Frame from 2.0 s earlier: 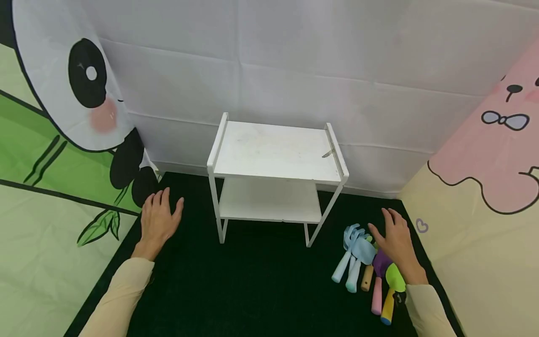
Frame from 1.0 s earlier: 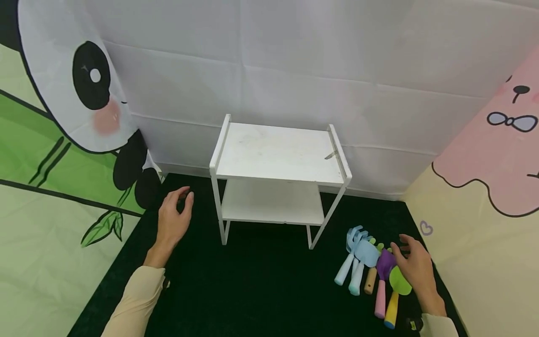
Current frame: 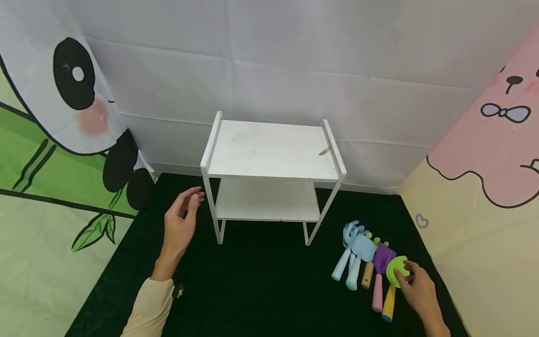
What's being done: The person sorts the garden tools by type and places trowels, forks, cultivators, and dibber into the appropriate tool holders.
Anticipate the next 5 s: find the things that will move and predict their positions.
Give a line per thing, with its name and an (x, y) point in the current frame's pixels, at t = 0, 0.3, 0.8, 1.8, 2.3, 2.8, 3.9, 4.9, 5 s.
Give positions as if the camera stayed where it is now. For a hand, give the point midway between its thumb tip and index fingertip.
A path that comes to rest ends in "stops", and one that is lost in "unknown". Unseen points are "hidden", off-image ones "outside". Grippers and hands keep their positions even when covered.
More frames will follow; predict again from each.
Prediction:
green trowel with yellow handle: (392, 286) (392, 286) (392, 286) (394, 286) (395, 284) (395, 280) (378, 261) (358, 255) (355, 254)
left hand: (192, 192) (195, 192) (201, 195) (205, 195) stops
right hand: (391, 265) (389, 273) (385, 285) (384, 291) (385, 289) (386, 285) (370, 266) (353, 265) (351, 265)

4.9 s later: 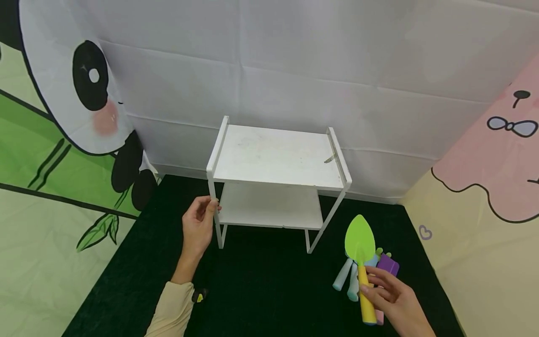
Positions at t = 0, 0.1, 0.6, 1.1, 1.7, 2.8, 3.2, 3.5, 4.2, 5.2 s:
green trowel with yellow handle: (361, 264) (359, 263) (347, 258) (334, 249) (322, 223) (296, 181) (287, 168) (278, 162) (259, 156) (247, 147)
right hand: (355, 275) (354, 274) (345, 271) (333, 262) (319, 236) (293, 193) (283, 180) (273, 173) (252, 164) (238, 152)

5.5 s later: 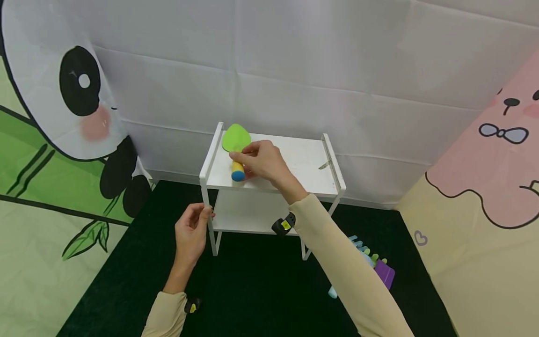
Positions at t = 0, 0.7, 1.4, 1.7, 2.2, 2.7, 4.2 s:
right hand: (229, 156) (230, 156) (238, 165) (244, 173) (257, 185) (269, 200) (311, 240)

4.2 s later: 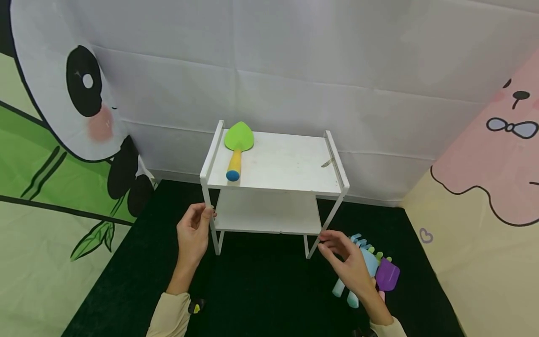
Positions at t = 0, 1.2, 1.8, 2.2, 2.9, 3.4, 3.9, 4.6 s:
light blue shovel: (370, 265) (370, 265) (370, 265) (370, 265) (359, 276) (361, 275) (360, 274) hidden
right hand: (314, 239) (344, 270) (350, 281) (351, 284) (355, 285) (356, 286) (358, 288) (352, 288)

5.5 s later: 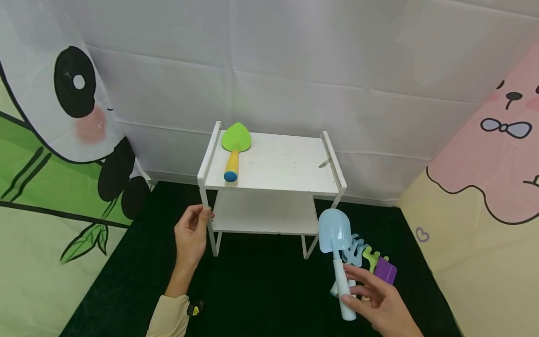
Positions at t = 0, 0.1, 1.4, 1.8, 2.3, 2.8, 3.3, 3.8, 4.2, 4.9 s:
light blue shovel: (336, 256) (334, 254) (304, 213) (299, 196) (292, 176) (285, 165) (280, 158) (275, 156) (273, 152) (271, 150)
right hand: (338, 279) (336, 277) (307, 236) (300, 217) (293, 195) (282, 180) (276, 170) (270, 163) (266, 159) (264, 157)

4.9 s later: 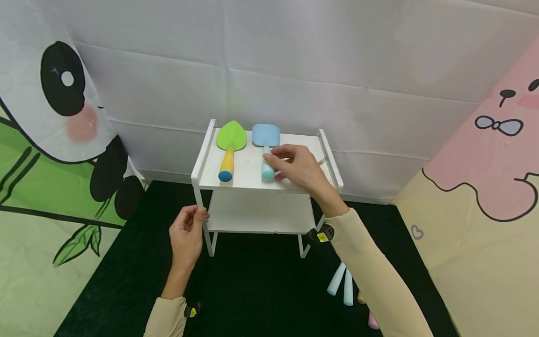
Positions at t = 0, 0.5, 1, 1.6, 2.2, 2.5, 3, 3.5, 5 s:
right hand: (260, 156) (266, 161) (278, 170) (290, 192) (304, 211) (311, 221) (321, 235) (333, 249) (336, 273)

